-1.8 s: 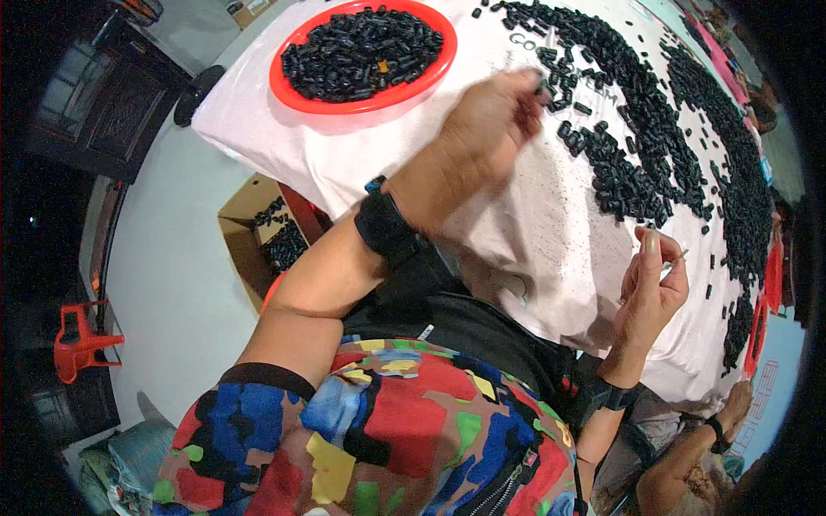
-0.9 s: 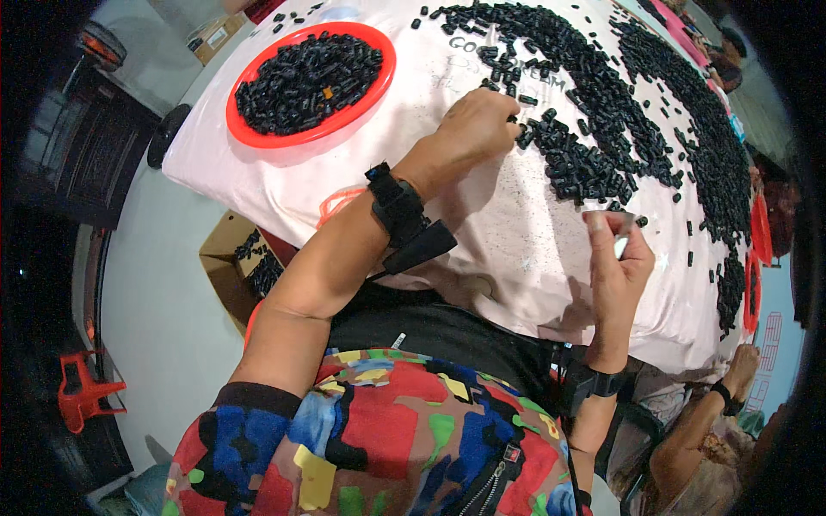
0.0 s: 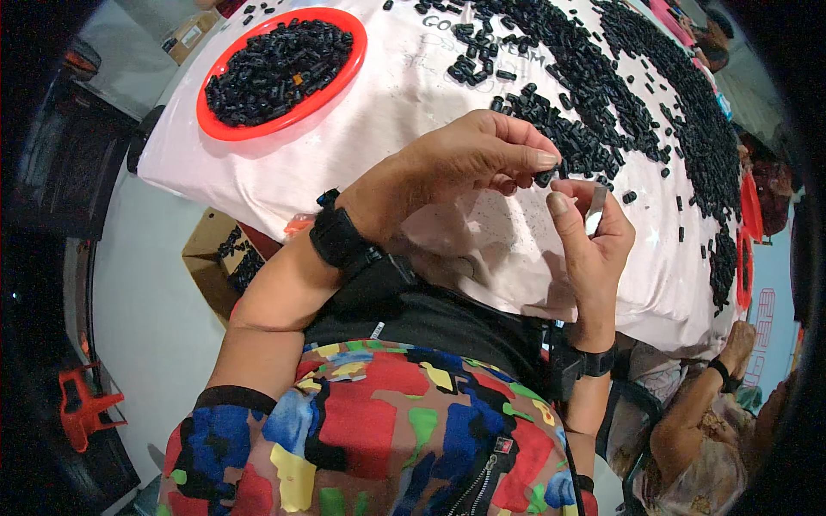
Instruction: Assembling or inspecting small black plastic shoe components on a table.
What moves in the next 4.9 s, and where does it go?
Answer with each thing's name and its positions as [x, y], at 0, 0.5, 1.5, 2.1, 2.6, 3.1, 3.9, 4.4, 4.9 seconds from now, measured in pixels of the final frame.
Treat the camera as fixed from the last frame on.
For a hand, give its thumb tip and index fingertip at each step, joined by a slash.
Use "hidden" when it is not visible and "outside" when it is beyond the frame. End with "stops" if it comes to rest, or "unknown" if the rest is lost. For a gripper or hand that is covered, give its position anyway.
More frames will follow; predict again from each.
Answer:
small black plastic piece: [545, 177] [557, 184] [563, 190] [562, 193] [563, 193] [565, 189] [568, 175] [566, 187] [567, 190]
left hand: [550, 158]/[551, 162] [560, 171]/[573, 176] [567, 176]/[581, 184] [567, 181]/[583, 190] [567, 178]/[582, 190] [567, 176]/[581, 188] [566, 172]/[577, 174] [567, 180]/[581, 189] [569, 180]/[583, 191]
right hand: [555, 197]/[560, 192] [559, 200]/[573, 189] [549, 205]/[562, 201] [548, 202]/[558, 195] [546, 202]/[559, 198] [548, 203]/[559, 199] [559, 198]/[573, 205] [549, 203]/[559, 195] [550, 202]/[559, 193]

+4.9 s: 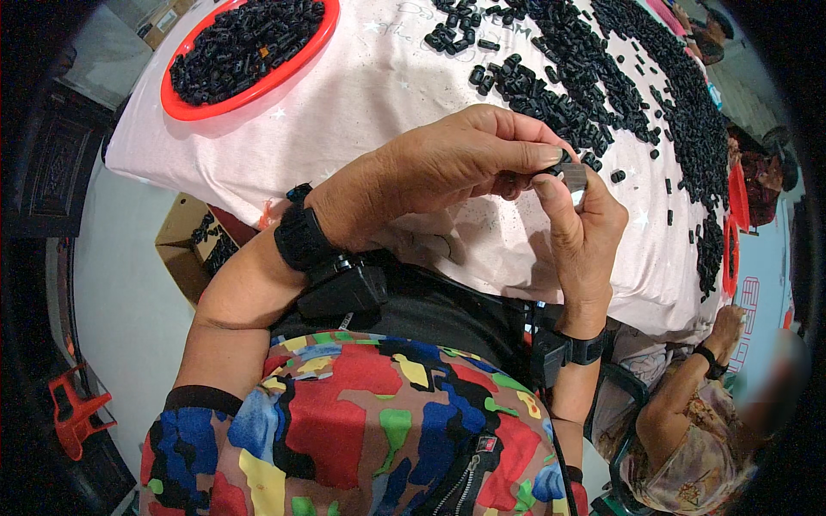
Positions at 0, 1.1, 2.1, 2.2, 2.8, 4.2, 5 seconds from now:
silver utility blade: [576, 184] hidden [642, 175] stops
small black plastic piece: [556, 164] [532, 95] hidden hidden hidden hidden hidden
small heap of black plastic pieces: [545, 99] [545, 99] [545, 99] [545, 99] [565, 66] [506, 48] [506, 48]
left hand: [559, 153]/[573, 167] [518, 80]/[537, 97] [524, 103]/[529, 66] [553, 148]/[566, 102] [542, 75]/[553, 41] [572, 235]/[539, 248] [535, 265]/[536, 267]
right hand: [537, 177]/[546, 168] [578, 168]/[565, 176] [614, 188]/[627, 179] [600, 190]/[612, 182] [558, 94]/[577, 90] [454, 260]/[470, 249] [497, 107]/[500, 93]

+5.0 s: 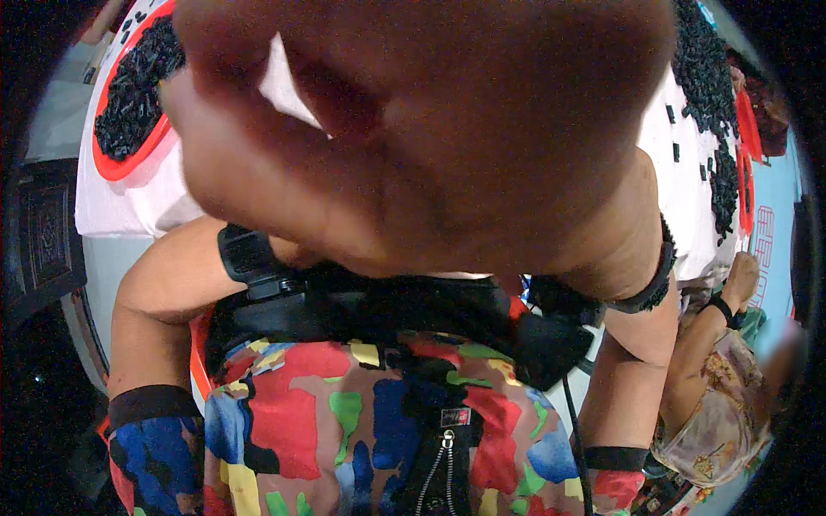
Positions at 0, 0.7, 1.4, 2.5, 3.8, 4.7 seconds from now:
left hand: [483, 255]/[492, 250] [484, 203]/[507, 147] [533, 248]/[561, 236] [414, 315]/[490, 287] [461, 276]/[518, 240] [470, 259]/[524, 237]
right hand: [341, 83]/[354, 54] outside outside [225, 264]/[230, 200] [443, 276]/[400, 257] [503, 301]/[456, 300]

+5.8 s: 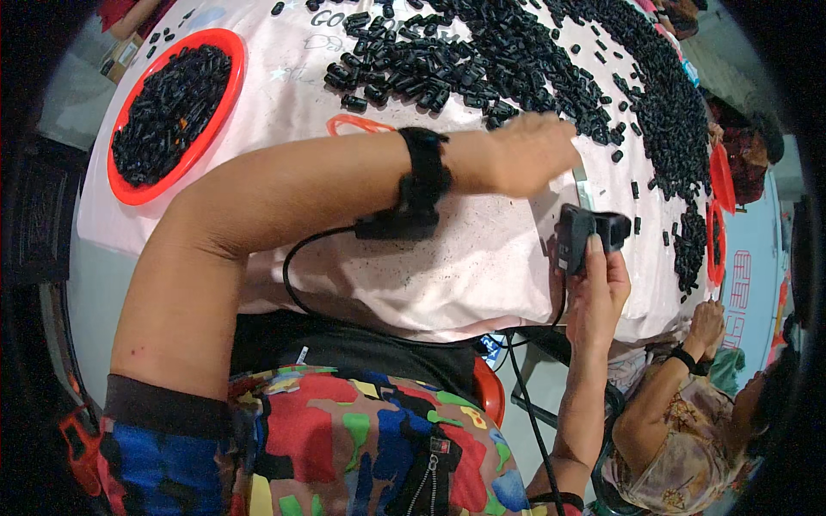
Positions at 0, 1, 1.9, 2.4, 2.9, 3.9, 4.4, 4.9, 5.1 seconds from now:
black wired camera unit with strap: [587, 235] [607, 188] [700, 286] [628, 180] [567, 133] [566, 155] [551, 147] hidden hidden
left hand: [551, 171]/[559, 168] [618, 203]/[612, 220] [707, 280]/[691, 291] [638, 165]/[636, 193] [568, 132]/[555, 155] [550, 161]/[520, 165] [554, 237]/[559, 225] [508, 257]/[515, 246] [529, 280]/[538, 270]
right hand: [598, 239]/[587, 235] [620, 208]/[619, 196] [566, 347]/[569, 336] [477, 324]/[489, 316] [495, 340]/[506, 340] [525, 341]/[528, 336] [501, 315]/[513, 276] [399, 160]/[425, 159] [416, 149]/[432, 146]

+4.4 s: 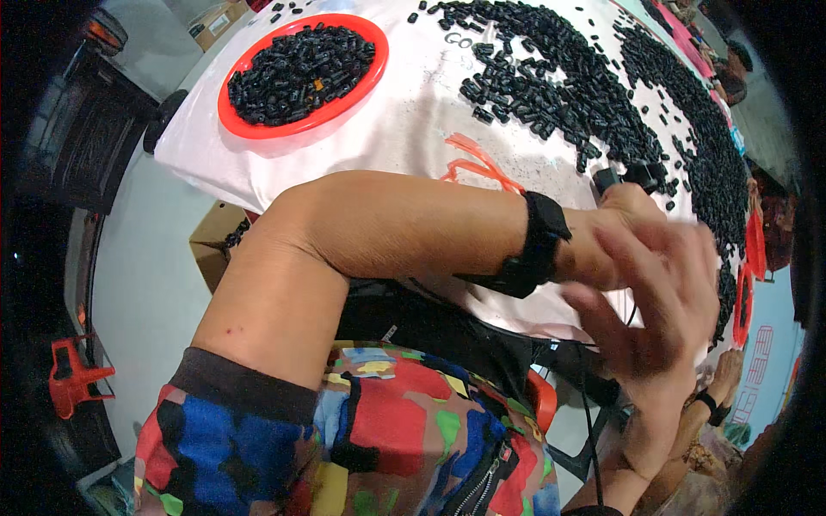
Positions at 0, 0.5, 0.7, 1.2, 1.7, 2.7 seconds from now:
left hand: [616, 251]/[619, 244] [576, 268]/[580, 262] [589, 292]/[595, 286] [600, 149]/[601, 141] [603, 109]/[592, 104] [576, 148]/[564, 126]
right hand: [601, 267]/[615, 231] [527, 160]/[542, 165] [536, 157]/[544, 160] [533, 184]/[555, 148] [577, 133]/[566, 95] [579, 143]/[579, 112]

